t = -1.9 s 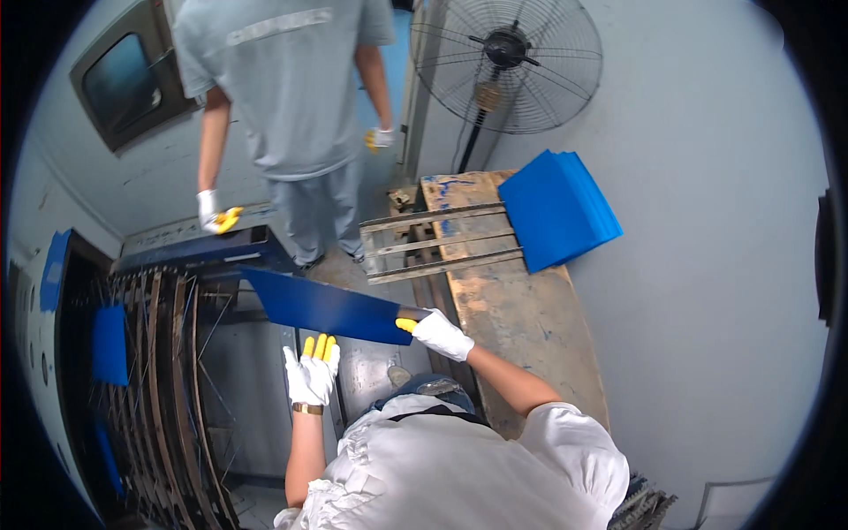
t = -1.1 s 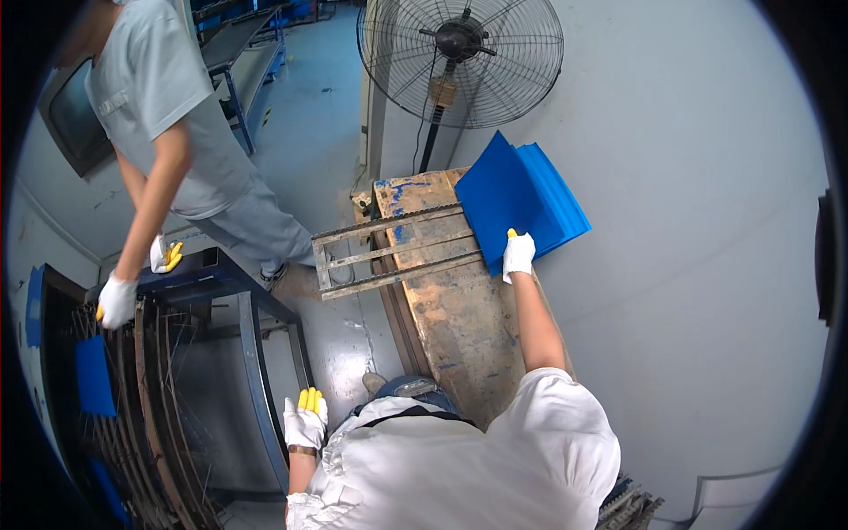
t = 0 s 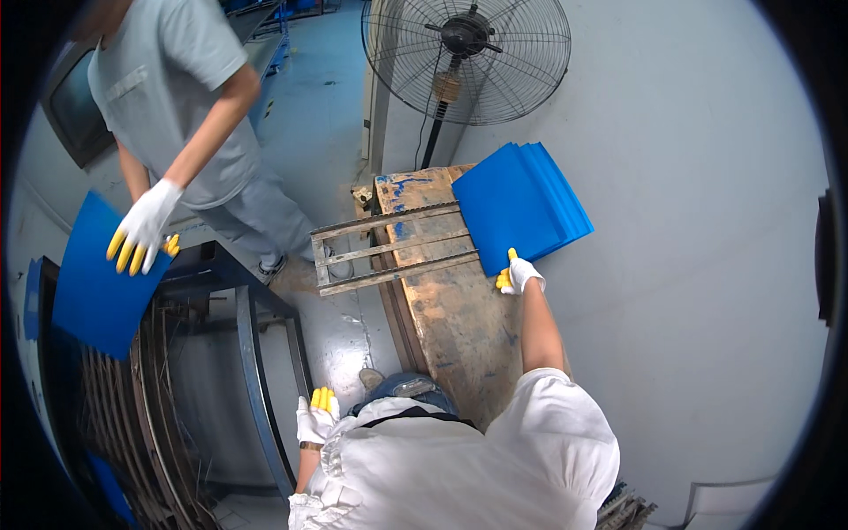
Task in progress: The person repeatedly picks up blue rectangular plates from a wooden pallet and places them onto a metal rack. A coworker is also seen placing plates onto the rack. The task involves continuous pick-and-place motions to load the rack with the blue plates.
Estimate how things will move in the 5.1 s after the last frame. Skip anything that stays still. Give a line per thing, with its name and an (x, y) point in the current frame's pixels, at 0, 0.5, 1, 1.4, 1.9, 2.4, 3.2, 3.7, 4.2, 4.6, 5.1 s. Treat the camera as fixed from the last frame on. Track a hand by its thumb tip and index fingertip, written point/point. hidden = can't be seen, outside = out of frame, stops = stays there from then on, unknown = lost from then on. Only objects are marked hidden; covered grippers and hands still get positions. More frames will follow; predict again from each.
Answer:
blue rectangular plate: (111, 488) (111, 488) (111, 488) (111, 488) (111, 488) (111, 488) (111, 488) (111, 488) (121, 487) (108, 497) (202, 425)
left hand: (299, 397)/(316, 391) (301, 397)/(317, 391) (290, 432)/(298, 419) (285, 441)/(287, 432) (278, 449)/(279, 442) (275, 472)/(269, 463) (254, 497)/(256, 488) (253, 505)/(254, 496) (262, 512)/(263, 502) (210, 526)/(206, 514) (206, 425)/(200, 409)
right hand: (508, 250)/(502, 270) (414, 318)/(410, 333) (416, 365)/(421, 367) (374, 370)/(377, 378) (378, 365)/(378, 368) (325, 389)/(329, 389) (181, 515)/(186, 516) (138, 493)/(141, 496) (139, 496)/(147, 501) (140, 492)/(142, 488) (256, 395)/(237, 388)

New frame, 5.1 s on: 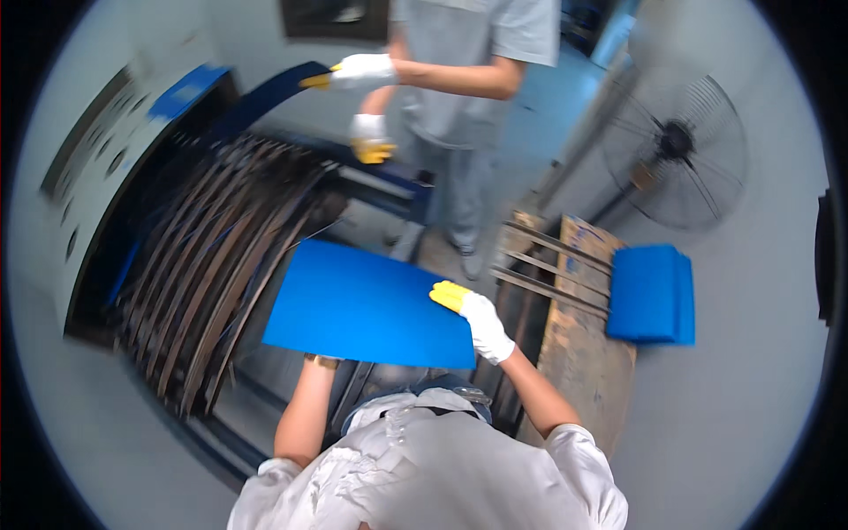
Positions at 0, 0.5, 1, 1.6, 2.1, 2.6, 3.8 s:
blue rectangular plate: (371, 307) (607, 278) (636, 280) (646, 293) hidden hidden hidden
left hand: (348, 310)/(345, 293) (423, 322)/(441, 328) (433, 333)/(449, 337) (420, 336)/(438, 339) (384, 338)/(402, 340) (366, 360)/(372, 353) (362, 364)/(364, 357)
right hand: (453, 312)/(437, 297) (607, 328)/(602, 336) (630, 314)/(628, 320) (604, 332)/(600, 341) (475, 344)/(475, 350) (470, 358)/(471, 365) (467, 369)/(470, 372)

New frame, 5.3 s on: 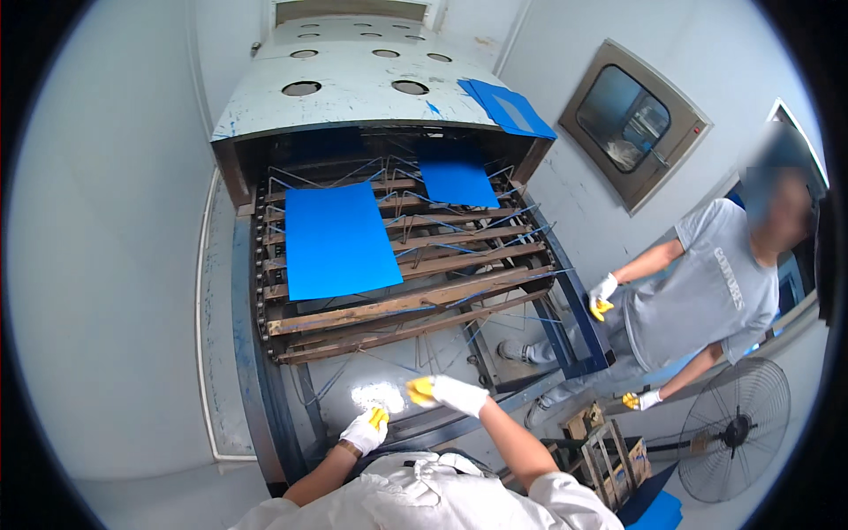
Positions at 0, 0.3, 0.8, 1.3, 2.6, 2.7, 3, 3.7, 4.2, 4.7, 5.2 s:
blue rectangular plate: (339, 240) (345, 244) (444, 292) (561, 430) (638, 505) (637, 504) (639, 517) (639, 516) hidden hidden hidden
left hand: (383, 425)/(388, 422) (384, 417)/(390, 414) (367, 366)/(390, 365) (543, 374)/(557, 374) (512, 440)/(517, 447) (513, 441)/(518, 449) (513, 444)/(519, 452) (499, 442)/(505, 450) (496, 442)/(503, 450) (471, 434)/(480, 440) (421, 437)/(425, 431)
right hand: (422, 391)/(414, 393) (352, 297)/(342, 299) (476, 370)/(474, 350) (576, 461)/(581, 445) (616, 527)/outside (615, 528)/outside outside outside outside (571, 491)/(558, 495) (487, 408)/(473, 413)

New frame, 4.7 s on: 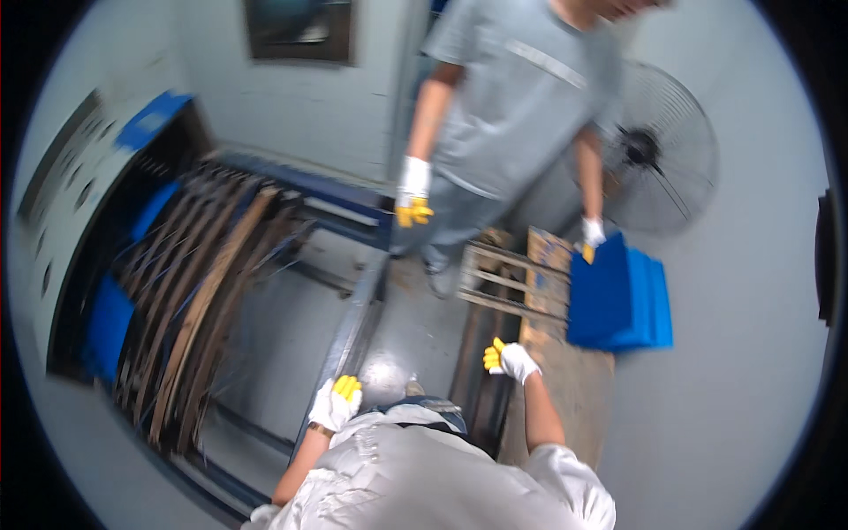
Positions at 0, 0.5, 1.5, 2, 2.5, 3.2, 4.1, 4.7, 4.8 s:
blue rectangular plate: (107, 327) (107, 327) (110, 335) (121, 335) (312, 331) (611, 293) (591, 287) (600, 294) (598, 294)
left hand: (328, 380)/(345, 377) (300, 415)/(303, 407) (270, 424)/(274, 416) (197, 413)/(205, 399) (244, 337)/(266, 323) (358, 353)/(379, 353) (375, 361)/(395, 364) (367, 364)/(387, 366) (367, 365)/(386, 367)
right hand: (496, 341)/(488, 354) (307, 353)/(310, 365) (138, 358)/(139, 365) (185, 348)/(178, 338) (401, 339)/(388, 324) (601, 322)/(598, 324) (581, 330)/(579, 335) (578, 331)/(586, 334) (578, 330)/(586, 334)

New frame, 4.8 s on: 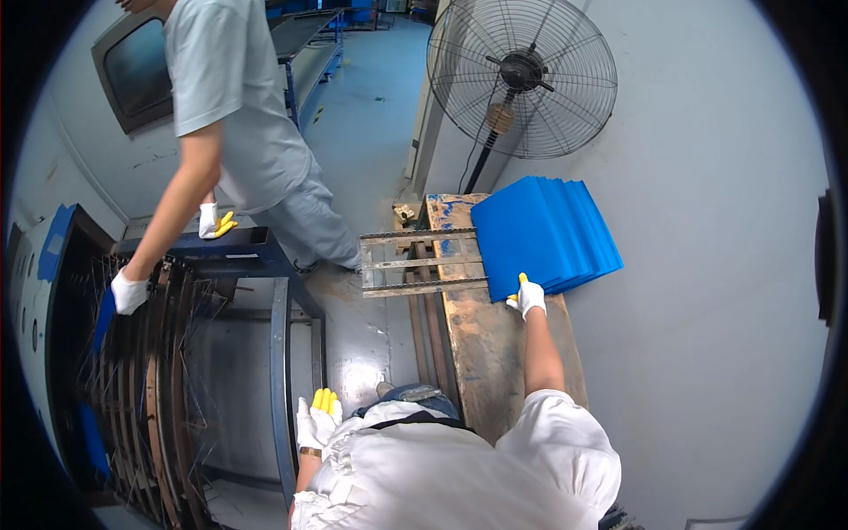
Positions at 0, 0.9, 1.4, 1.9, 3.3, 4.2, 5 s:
blue rectangular plate: (94, 440) (94, 440) (94, 440) (94, 440) (94, 440) (208, 431) (393, 247)
left hand: (299, 397)/(318, 392) (294, 407)/(310, 401) (291, 422)/(301, 414) (273, 447)/(273, 437) (253, 483)/(254, 474) (161, 463)/(155, 447) (273, 388)/(288, 381)
right hand: (507, 283)/(520, 282) (516, 307)/(509, 317) (407, 374)/(403, 374) (366, 361)/(365, 368) (158, 467)/(162, 474) (202, 420)/(189, 415) (425, 308)/(424, 302)

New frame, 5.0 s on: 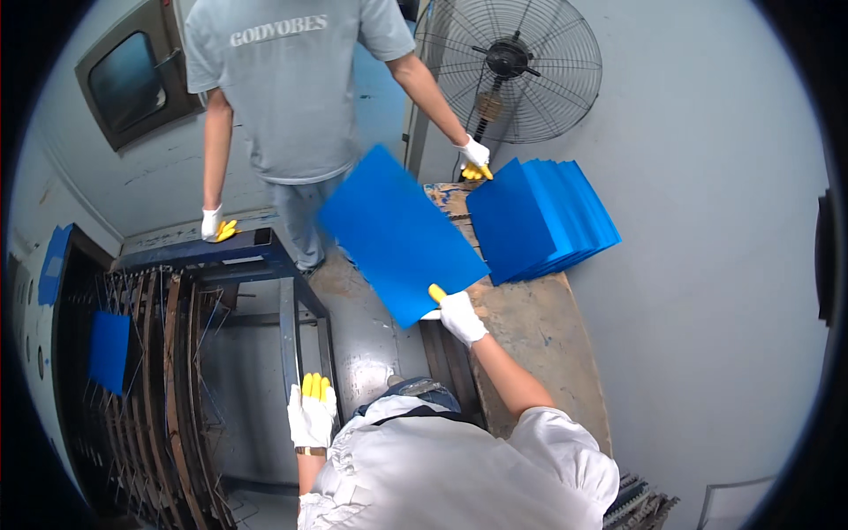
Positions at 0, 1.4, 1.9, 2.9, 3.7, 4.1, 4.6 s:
blue rectangular plate: (401, 236) (502, 220) (513, 223) (506, 225) (523, 218) hidden hidden
left hand: (293, 387)/(307, 378) (320, 400)/(333, 393) (323, 413)/(330, 401) (315, 413)/(324, 405) (313, 409)/(323, 403) (312, 410)/(321, 403) (327, 387)/(337, 380)
right hand: (436, 293)/(435, 287) (510, 260)/(511, 264) (512, 270)/(526, 257) (517, 257)/(513, 267) (511, 267)/(507, 268) (507, 282)/(502, 288) (318, 371)/(315, 371)

